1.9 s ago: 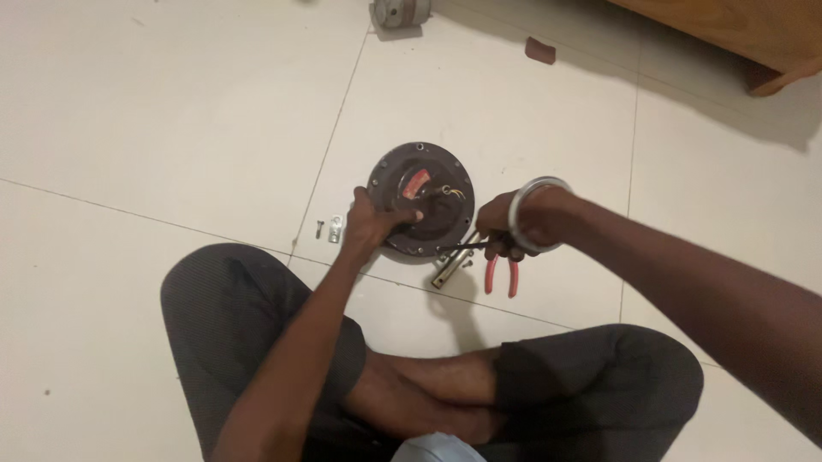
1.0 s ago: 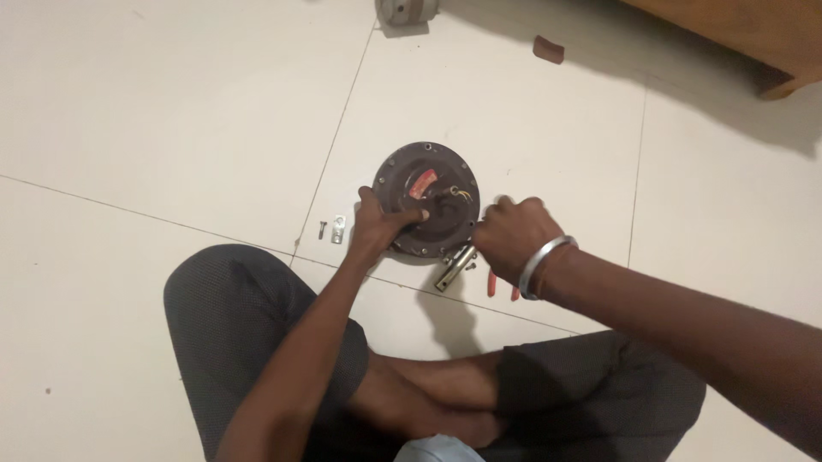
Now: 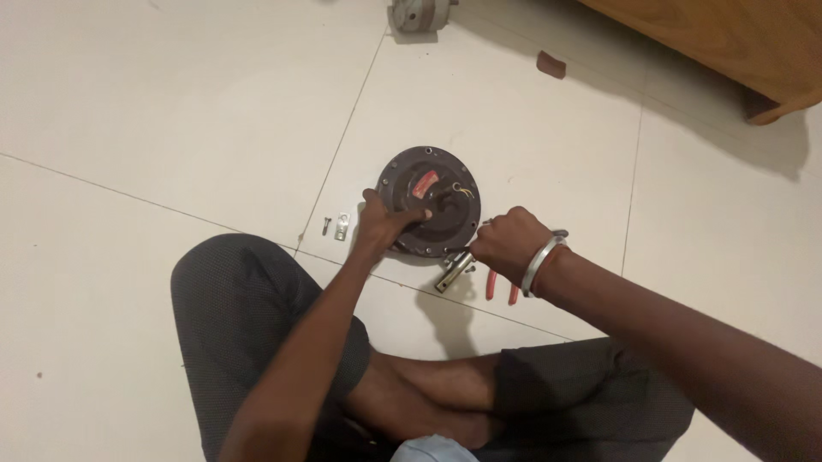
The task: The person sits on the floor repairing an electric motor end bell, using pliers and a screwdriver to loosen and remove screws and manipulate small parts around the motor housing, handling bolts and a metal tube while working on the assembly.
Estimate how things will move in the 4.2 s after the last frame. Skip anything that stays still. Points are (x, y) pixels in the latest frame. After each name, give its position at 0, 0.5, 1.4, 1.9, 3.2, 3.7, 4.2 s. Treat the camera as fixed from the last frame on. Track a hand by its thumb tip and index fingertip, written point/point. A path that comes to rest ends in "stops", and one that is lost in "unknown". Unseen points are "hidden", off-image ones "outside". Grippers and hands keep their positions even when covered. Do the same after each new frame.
black loop-handled screwdriver: (503, 243) (505, 238) (522, 231) (511, 223) (474, 263) (471, 264) (482, 246)
right hand: (494, 251)/(499, 256) (482, 254)/(483, 257) (477, 237)/(474, 226) (469, 247)/(475, 253) (438, 258)/(437, 247) (437, 257)/(450, 248) (457, 254)/(444, 241)

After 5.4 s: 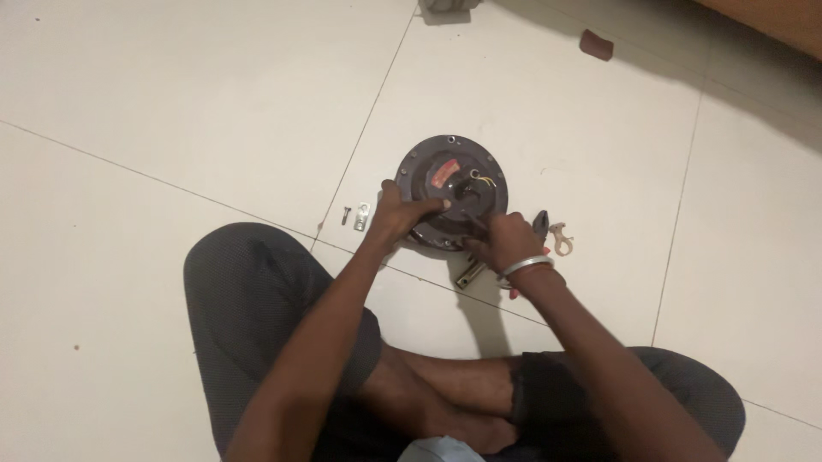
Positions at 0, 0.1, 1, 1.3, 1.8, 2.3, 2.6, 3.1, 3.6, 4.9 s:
black loop-handled screwdriver: (493, 246) (490, 246) (556, 271) (576, 285) (443, 405) (406, 395) (488, 326) (521, 255) (524, 259) (517, 240)
left hand: (444, 202)/(409, 192) (444, 205)/(407, 191) (444, 198)/(406, 189) (443, 197)/(405, 189) (440, 208)/(401, 227) (411, 182)/(366, 184) (408, 179)/(390, 191) (437, 195)/(401, 197) (443, 193)/(403, 189) (457, 204)/(411, 175)
right hand: (470, 246)/(481, 234) (464, 243)/(479, 235) (529, 248)/(530, 251) (576, 238)/(574, 229) (443, 366)/(426, 369) (403, 388)/(397, 379) (495, 353)/(496, 331) (526, 257)/(530, 251) (528, 262)/(531, 252) (518, 242)/(531, 245)

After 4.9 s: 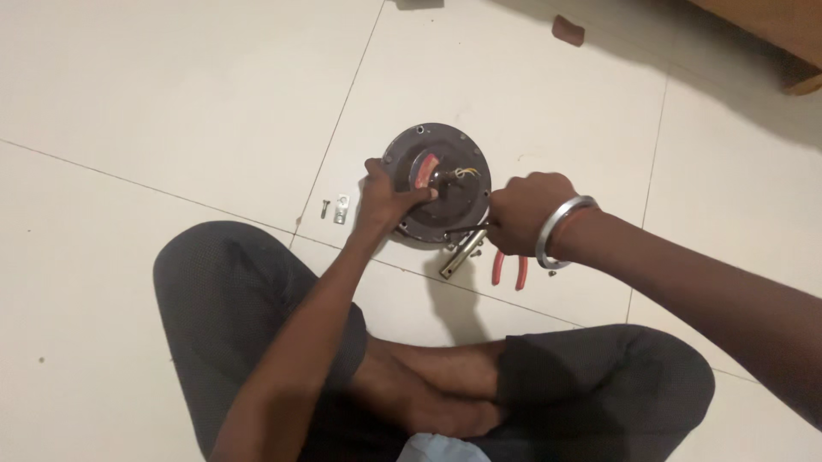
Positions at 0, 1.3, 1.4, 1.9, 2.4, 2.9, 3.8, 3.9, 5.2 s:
round dark motor housing: (435, 182) (425, 170) (424, 169) (426, 172) (429, 176) (427, 171) (437, 170) stops
black loop-handled screwdriver: (496, 226) (494, 215) (494, 215) (492, 218) (486, 231) (488, 222) (503, 207) stops
left hand: (435, 193)/(388, 165) (422, 172)/(382, 150) (421, 172)/(381, 150) (422, 176)/(382, 151) (428, 182)/(385, 149) (424, 175)/(384, 150) (436, 174)/(396, 152) stops
right hand: (496, 227)/(509, 230) (493, 213)/(494, 236) (491, 214)/(492, 234) (483, 223)/(491, 234) (484, 235)/(499, 245) (496, 231)/(492, 222) (508, 215)/(511, 208) (505, 213)/(509, 208) (491, 226)/(489, 228)

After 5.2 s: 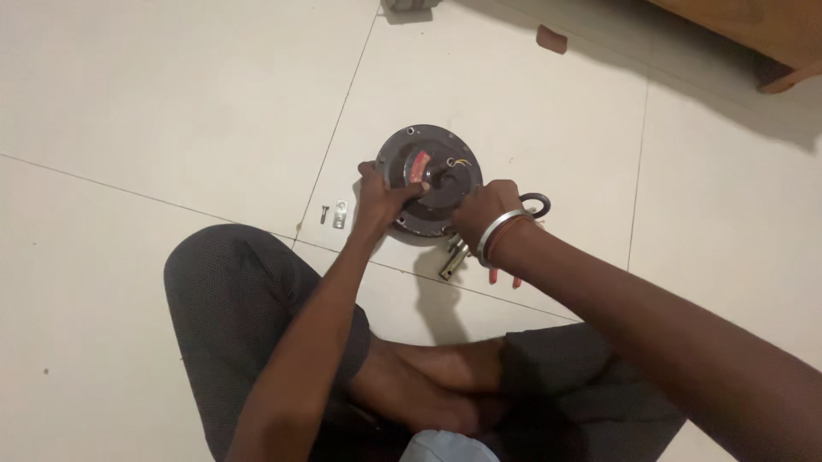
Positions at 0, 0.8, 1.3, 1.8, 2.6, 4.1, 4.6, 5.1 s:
black loop-handled screwdriver: (497, 218) (498, 212) (521, 225) (506, 208) (523, 248) (461, 229) (481, 232) (456, 237)
left hand: (429, 182)/(387, 161) (433, 186)/(389, 166) (430, 182)/(386, 163) (432, 184)/(391, 165) (427, 192)/(382, 176) (416, 196)/(368, 180) stops
right hand: (482, 234)/(481, 236) (460, 221)/(461, 222) (483, 229)/(480, 225) (466, 232)/(468, 234) (471, 242)/(484, 241) (439, 236)/(454, 234) stops

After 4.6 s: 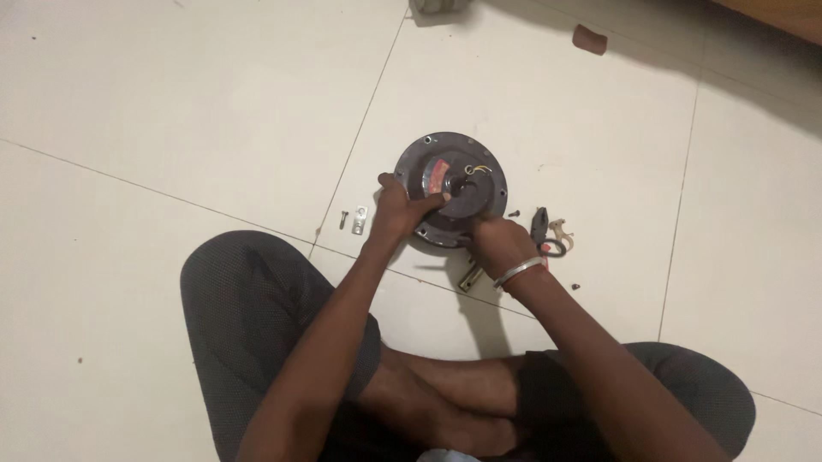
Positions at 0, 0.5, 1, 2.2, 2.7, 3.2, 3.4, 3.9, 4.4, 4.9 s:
black loop-handled screwdriver: (511, 237) (486, 242) (508, 232) (478, 298) (462, 280) (460, 249) (459, 274) (500, 247) (487, 237) (489, 232)
left hand: (445, 197)/(399, 181) (440, 199)/(393, 182) (431, 186)/(396, 188) (396, 196)/(383, 219) (456, 298)/(437, 311) (448, 263)/(452, 285) (455, 251)/(450, 281) (416, 186)/(387, 198) (417, 182)/(395, 186) (431, 190)/(396, 183)
right hand: (470, 241)/(476, 235) (465, 241)/(481, 236) (476, 238)/(471, 233) (473, 289)/(474, 268) (471, 257)/(476, 245) (432, 314)/(444, 266) (461, 283)/(452, 247) (516, 237)/(510, 233) (482, 242)/(473, 224) (461, 226)/(488, 250)

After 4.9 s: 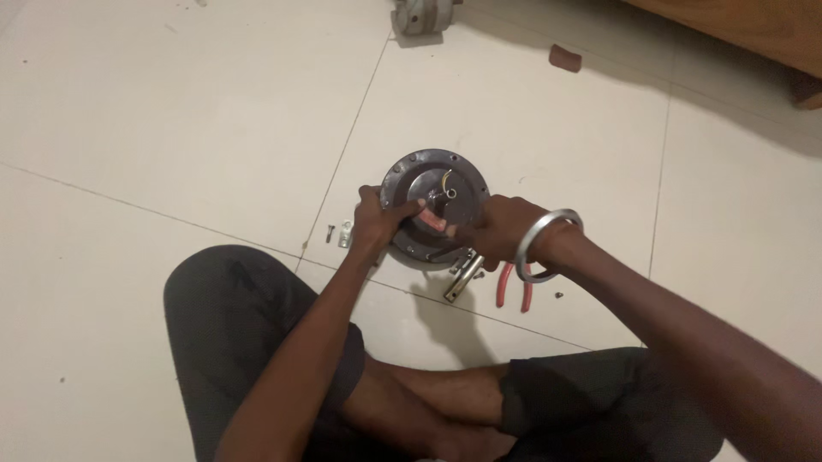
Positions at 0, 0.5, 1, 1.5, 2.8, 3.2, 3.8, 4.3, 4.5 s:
black loop-handled screwdriver: (480, 243) (484, 261) (472, 285) (483, 258) (489, 260) (493, 252) stops
left hand: (422, 201)/(388, 195) (424, 207)/(395, 194) (423, 208)/(391, 194) (421, 204)/(402, 195) (429, 205)/(408, 196) (436, 203)/(418, 191) stops
right hand: (452, 236)/(479, 260) (480, 265)/(489, 281) (481, 303)/(489, 304) (479, 261)/(492, 275) (487, 261)/(496, 269) stops

